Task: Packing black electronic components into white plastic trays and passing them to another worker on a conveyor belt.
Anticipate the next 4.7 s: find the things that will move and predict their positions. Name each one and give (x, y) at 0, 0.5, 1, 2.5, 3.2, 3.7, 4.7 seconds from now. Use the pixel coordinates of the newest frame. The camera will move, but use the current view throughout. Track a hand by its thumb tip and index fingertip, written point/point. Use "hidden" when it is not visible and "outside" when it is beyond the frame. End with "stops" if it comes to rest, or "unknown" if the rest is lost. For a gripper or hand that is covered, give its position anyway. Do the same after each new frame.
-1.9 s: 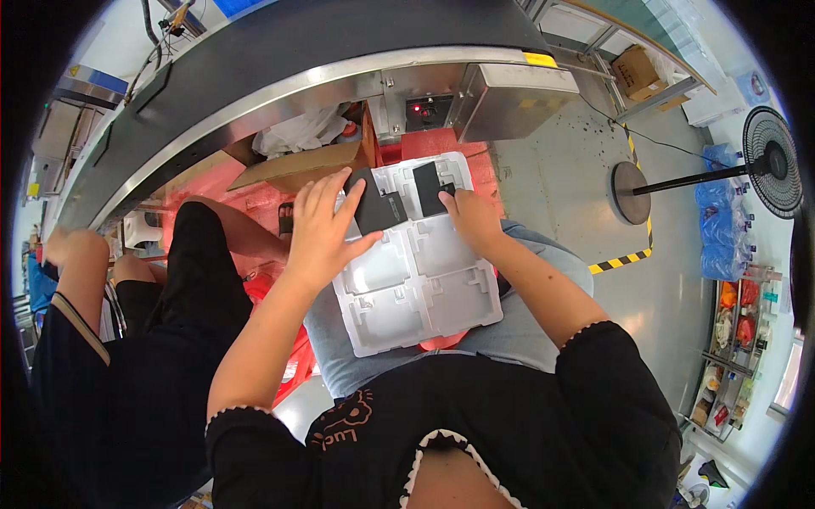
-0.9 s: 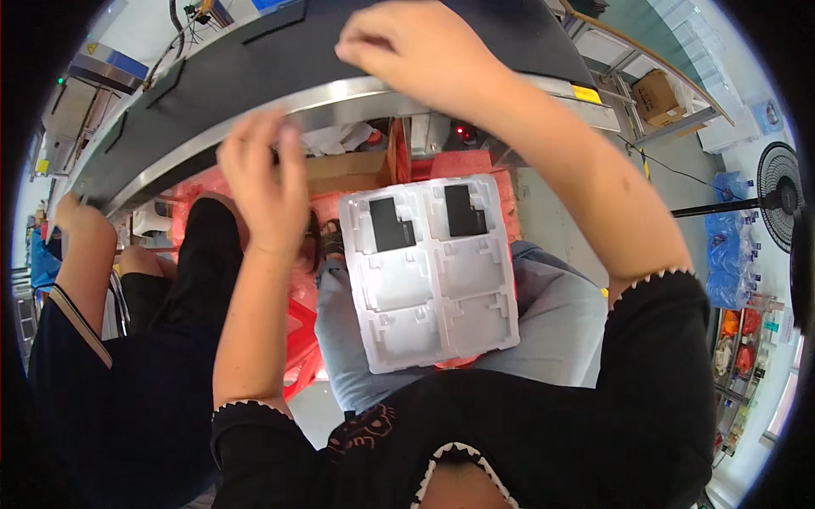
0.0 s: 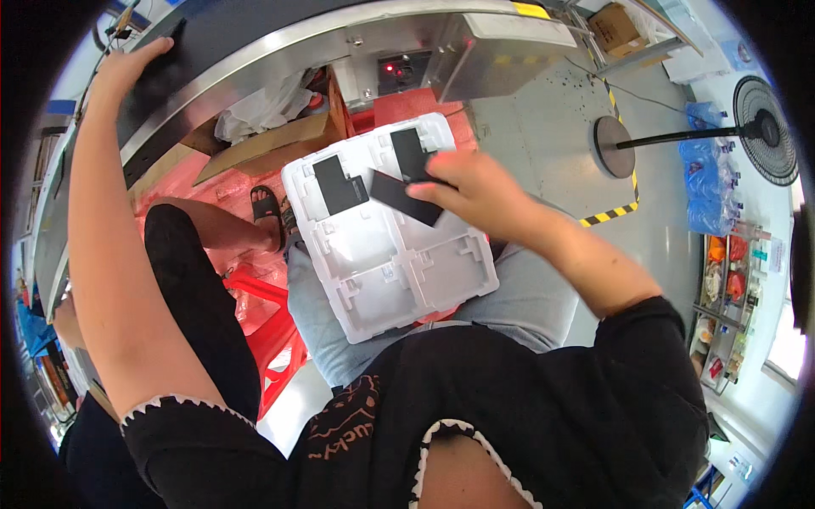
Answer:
white plastic tray: hidden hidden (98, 208) (98, 208) (98, 208) (98, 208) (294, 155)
flat black electronic component: (173, 34) (362, 244) stops
flat black electronic component: (406, 199) (429, 212) (433, 211) stops
flat black electronic component: (50, 191) (50, 191) (50, 191) (201, 30) (381, 286) (384, 279) (373, 272)
flat black electronic component: (51, 154) (51, 154) (51, 154) (467, 242) (453, 264) stops
left hand: (167, 41)/(122, 52) (353, 273)/(358, 217) (366, 269)/(371, 239) (227, 27)/(177, 12) (384, 320)/(387, 286) (378, 311)/(379, 280) (414, 312)/(411, 286)
right hand: (416, 192)/(440, 185) (439, 212)/(457, 206) (439, 247)/(434, 222) (463, 248)/(478, 245) (458, 273)/(477, 270) (474, 304)/(465, 283) (396, 131)/(351, 66)

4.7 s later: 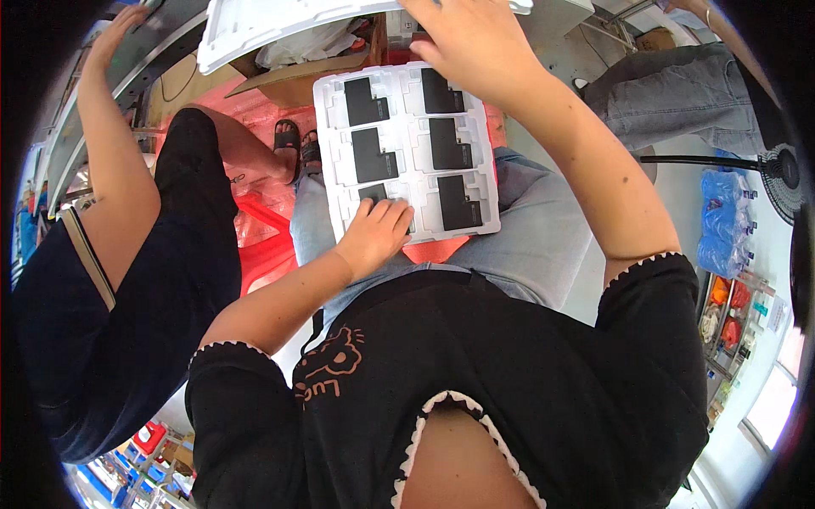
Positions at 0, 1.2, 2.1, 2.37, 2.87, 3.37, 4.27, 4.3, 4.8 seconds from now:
white plastic tray: (337, 10) (433, 103) (401, 161) (409, 152) stops
flat black electronic component: hidden hidden (93, 63) (93, 63) (93, 63) (93, 63) outside outside (360, 100)
flat black electronic component: hidden outside outside outside outside outside (453, 91) (453, 89) (433, 85)
left hand: (407, 241)/(410, 212) (304, 172)/(329, 141) (314, 139)/(318, 145) (318, 126)/(316, 122) (288, 98)/(284, 87) (228, 21)/(231, 9) outside outside (358, 129)/(360, 91)
right hand: (423, 33)/outside (388, 268)/(390, 234) (474, 151)/(490, 142) (479, 137)/(485, 133) (469, 77)/(474, 76) outside (460, 105)/(468, 122) (460, 101)/(468, 119) (421, 138)/(439, 110)

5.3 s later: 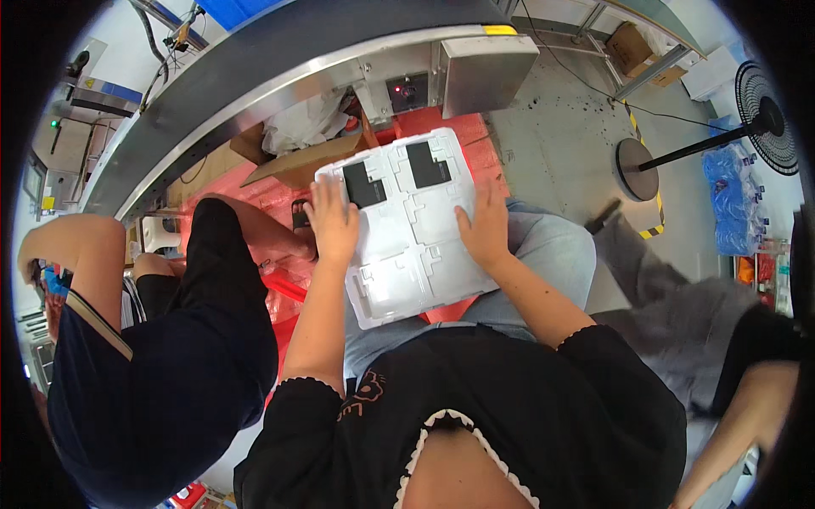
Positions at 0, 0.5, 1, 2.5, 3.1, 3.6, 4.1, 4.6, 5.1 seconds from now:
white plastic tray: (410, 229) (408, 227) (408, 225) (359, 214) (394, 224) (416, 227) stops
flat black electronic component: hidden hidden hidden (503, 105) (503, 105) (503, 105) (380, 43) (381, 235) (382, 236)
left hand: (349, 207)/(335, 178) (341, 254)/(345, 247) (335, 255)/(342, 255) (300, 260)/(313, 252) (312, 259)/(318, 255) (351, 264)/(348, 259) (354, 270)/(344, 263) (354, 269)/(348, 259) (361, 265)/(346, 256)
right hand: (460, 207)/(481, 178) (470, 220)/(477, 202) (470, 231)/(475, 211) (507, 255)/(505, 240) (499, 280)/(492, 273) outside (418, 31)/(454, 38) (388, 247)/(407, 235) (481, 232)/(494, 214)

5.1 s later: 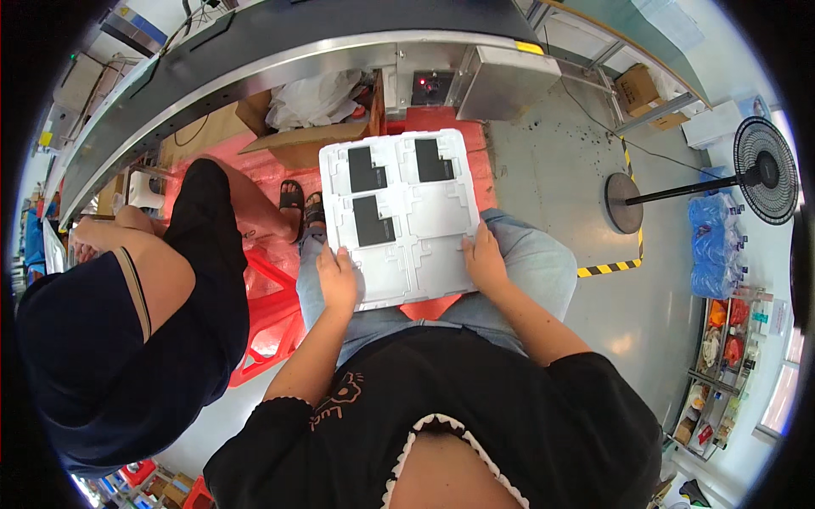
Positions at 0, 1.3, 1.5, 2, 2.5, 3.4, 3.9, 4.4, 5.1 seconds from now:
white plastic tray: hidden (172, 99) (172, 99) (172, 99) (172, 99) (225, 69) (310, 148) (354, 224) (429, 239)
flat black electronic component: (211, 31) (451, 201) (438, 210) (439, 212) (439, 212) (439, 212) (439, 212) (439, 212) hidden
flat black electronic component: (144, 76) (332, 25) (380, 204) (378, 279) (381, 279) (379, 279) (379, 279) hidden hidden
flat black electronic component: hidden hidden hidden hidden hidden (447, 128) (441, 270) (441, 258) hidden
left hand: (344, 252)/(330, 242) (352, 46)/(310, 1) (374, 236)/(358, 167) (363, 301)/(375, 270) (365, 304)/(380, 272) (191, 123)/(202, 112) (211, 206)/(224, 192) (251, 257)/(271, 242) (313, 254)/(316, 251)
right hand: (467, 236)/(482, 220) (455, 205)/(470, 214) (446, 217)/(464, 229) (452, 248)/(464, 255) (453, 59)/(463, 62) (473, 144)/(493, 147) (455, 269)/(470, 280) (455, 264)/(468, 273) (484, 243)/(487, 235)

